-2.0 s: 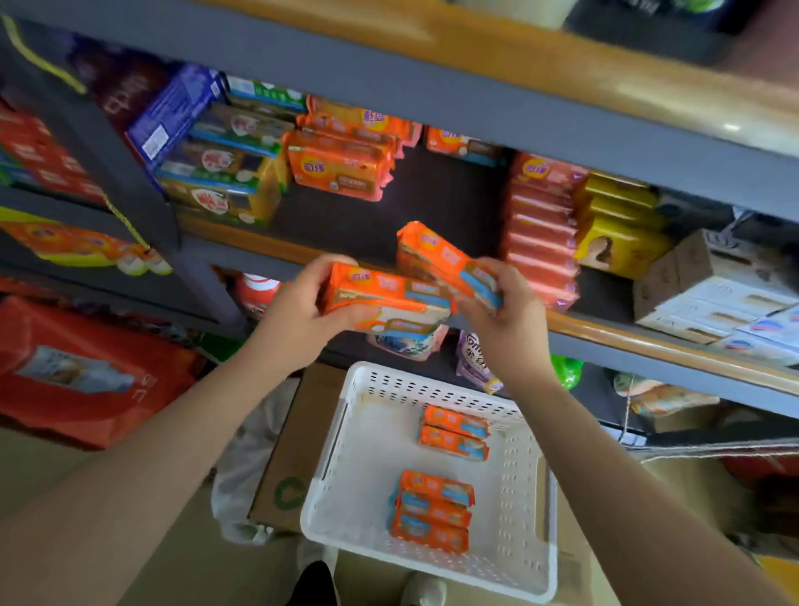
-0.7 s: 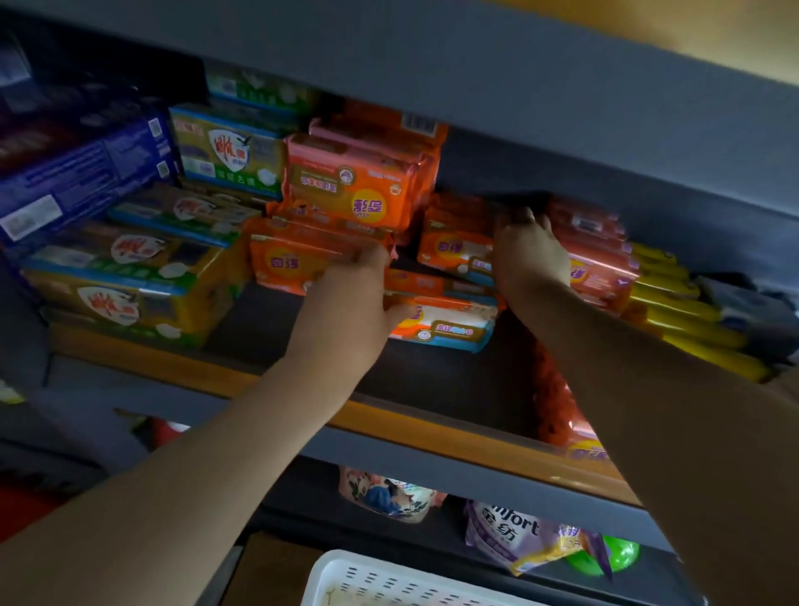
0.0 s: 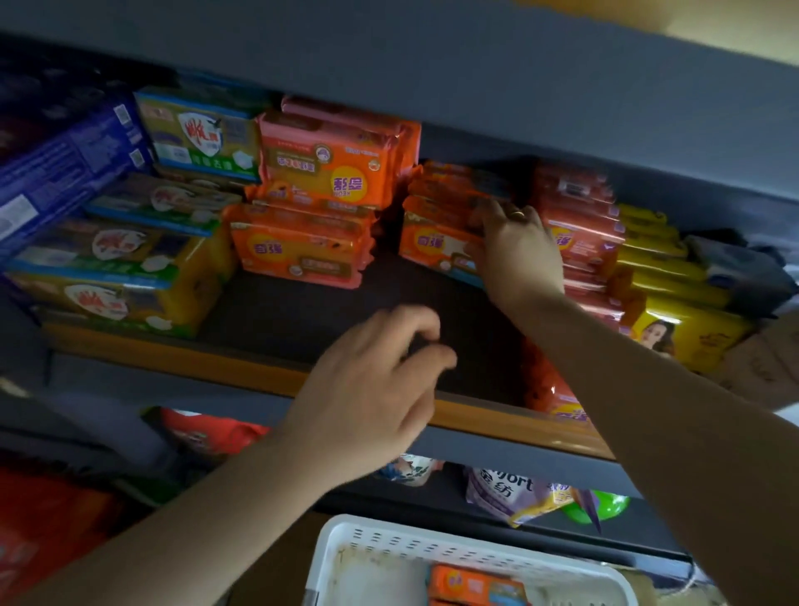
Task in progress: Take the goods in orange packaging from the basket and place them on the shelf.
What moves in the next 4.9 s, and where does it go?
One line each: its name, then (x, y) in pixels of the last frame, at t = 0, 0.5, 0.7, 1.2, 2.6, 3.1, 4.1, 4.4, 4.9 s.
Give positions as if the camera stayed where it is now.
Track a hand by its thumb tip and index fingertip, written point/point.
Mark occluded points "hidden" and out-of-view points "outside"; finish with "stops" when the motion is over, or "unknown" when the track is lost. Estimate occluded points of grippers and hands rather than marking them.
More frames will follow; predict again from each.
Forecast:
orange soap pack: (447, 245) (463, 231) stops
orange soap pack: outside outside outside outside (457, 469) (468, 270) (462, 248) stops
orange soap pack: outside outside outside outside (623, 465) (551, 361) (444, 298) (442, 288) (443, 297)
left hand: (426, 373)/(442, 351) (443, 495)/(454, 489) (432, 589)/(454, 575) outside (376, 359)/(366, 347) (447, 245)/(416, 220) (393, 302)/(409, 297) (410, 391)/(432, 380) (417, 447)/(428, 436)
right hand: (477, 241)/(481, 211) (493, 356)/(490, 357) (519, 592)/(514, 592) outside (701, 491)/(706, 490) (580, 360)/(601, 353) (485, 295)/(514, 248) (485, 277)/(509, 242) (515, 298)/(514, 251)

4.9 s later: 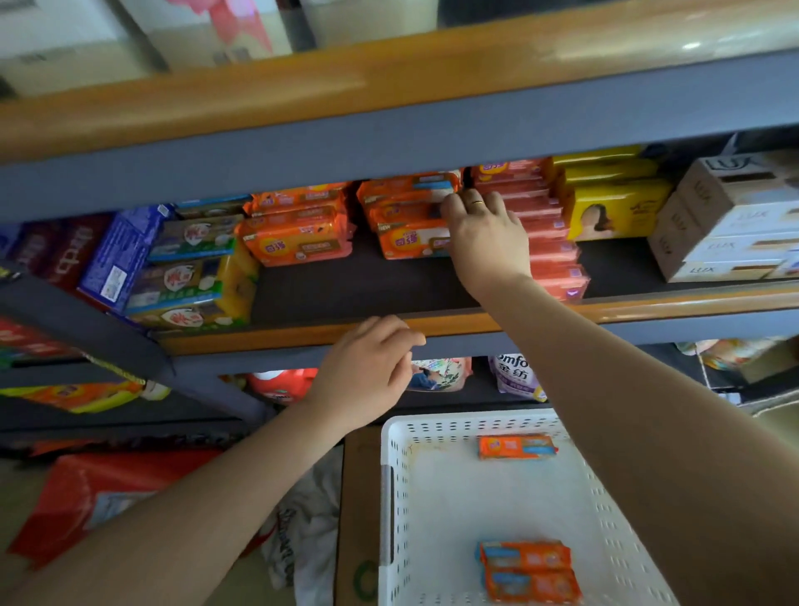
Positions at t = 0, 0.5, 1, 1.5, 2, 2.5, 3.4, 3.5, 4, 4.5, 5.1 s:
orange soap pack: (422, 240) (422, 236) (415, 213) stops
orange soap pack: (517, 446) (517, 446) (517, 446) (508, 457) (523, 466) (467, 356) (423, 242) (414, 232) stops
orange soap pack: (524, 555) (524, 555) (524, 555) (525, 553) (517, 534) (462, 483) (374, 301) (385, 294) (410, 287) (412, 273) (396, 248)
left hand: (407, 352)/(419, 345) (406, 396)/(420, 377) (491, 552)/(480, 533) (498, 560)/(491, 527) (501, 539)/(488, 512) (446, 481)/(425, 443) (340, 280)/(336, 265) (351, 268)/(351, 258) (345, 256)/(378, 275) (379, 289)/(358, 249) (375, 289)/(366, 264)
right hand: (463, 228)/(454, 190) (478, 254)/(469, 237) (540, 476)/(529, 440) (532, 462)/(524, 439) (536, 469)/(539, 472) (483, 369)/(485, 372) (446, 215)/(450, 200) (417, 244)/(416, 236) (442, 272)/(434, 249) (432, 290)/(439, 229) (393, 278)/(390, 260)

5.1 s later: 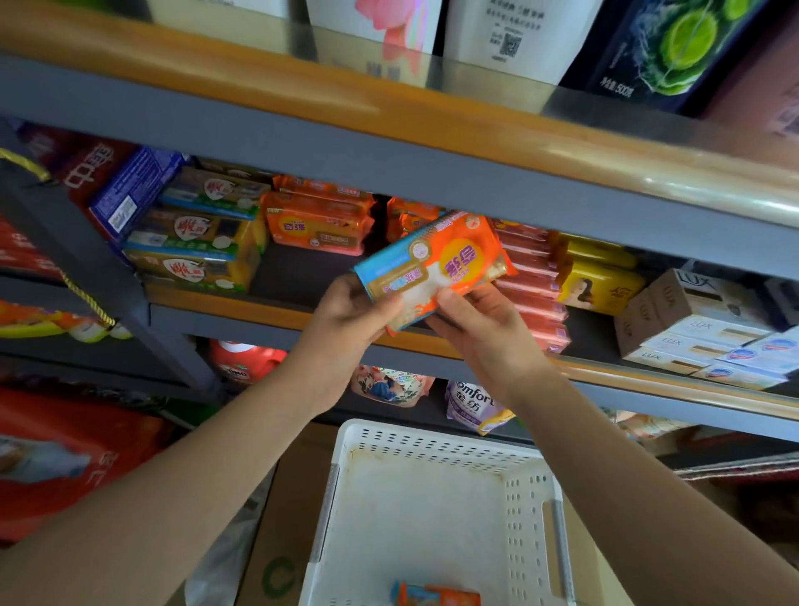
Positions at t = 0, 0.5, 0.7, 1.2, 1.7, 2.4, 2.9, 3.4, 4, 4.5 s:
orange soap pack: (433, 267) (422, 281) (424, 281) (435, 279) (429, 270) stops
orange soap pack: (437, 595) (437, 595) (437, 595) (437, 595) (437, 595) (432, 586) (467, 575) (447, 515) (441, 325) (419, 302)
left hand: (407, 299)/(396, 272) (384, 278)/(370, 245) (405, 289)/(379, 245) (414, 281)/(404, 249) (410, 378)/(425, 352) (379, 576)/(384, 561) (450, 528)/(459, 562) (432, 534)/(444, 511) (374, 411)/(384, 400) (350, 298)/(359, 286)
right hand: (426, 294)/(424, 276) (435, 284)/(428, 241) (433, 289)/(441, 252) (446, 294)/(479, 232) (489, 382)/(487, 368) (456, 588)/(444, 561) (507, 555)/(481, 540) (507, 511)/(484, 500) (467, 345)/(467, 304) (437, 303)/(463, 261)

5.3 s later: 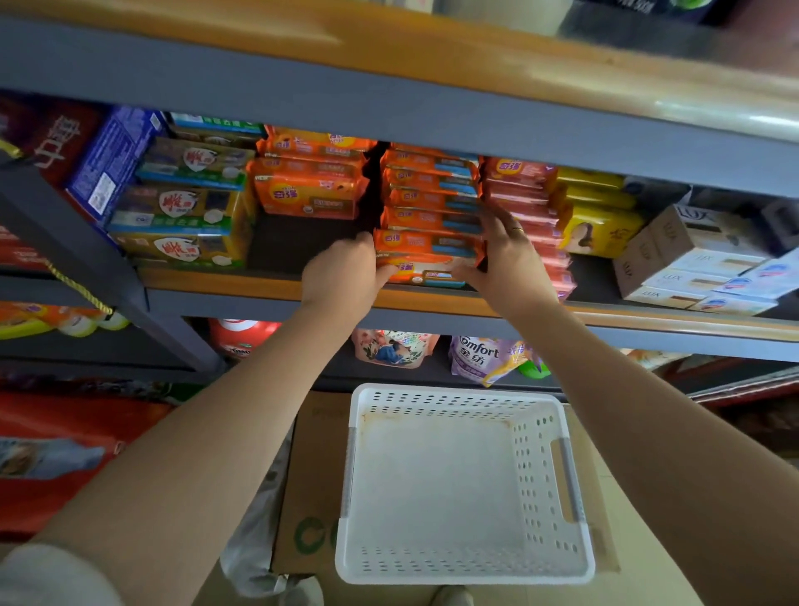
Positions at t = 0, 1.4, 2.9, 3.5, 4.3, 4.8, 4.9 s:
stack of white Safeguard soap boxes: (755, 285) (755, 285) (755, 285) (755, 285) (755, 285) (769, 258) (765, 259)
left hand: (393, 259)/(363, 247) (399, 256)/(380, 242) (414, 192)/(395, 179) (404, 261)/(377, 199) (649, 306)/(644, 277) (788, 264)/outside (783, 267)/outside
right hand: (451, 265)/(476, 208) (464, 263)/(477, 212) (446, 186)/(459, 162) (473, 244)/(486, 221) (755, 322)/(762, 308) (785, 286)/outside (773, 287)/(783, 262)

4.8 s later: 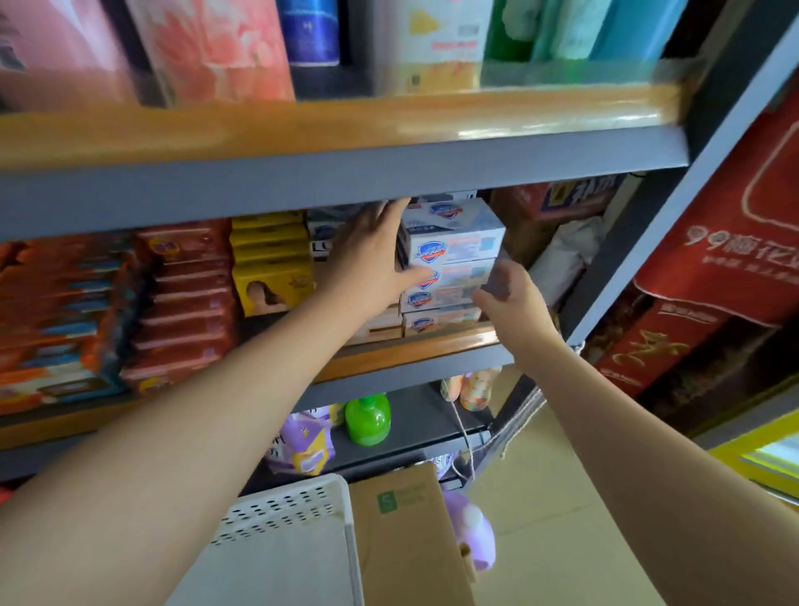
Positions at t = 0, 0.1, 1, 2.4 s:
left hand: (429, 270)/(405, 190) (430, 273)/(419, 201) (428, 274)/(423, 213) (414, 271)/(392, 189)
right hand: (472, 288)/(490, 258) (465, 291)/(476, 263) (474, 301)/(463, 263) (478, 278)/(486, 264)

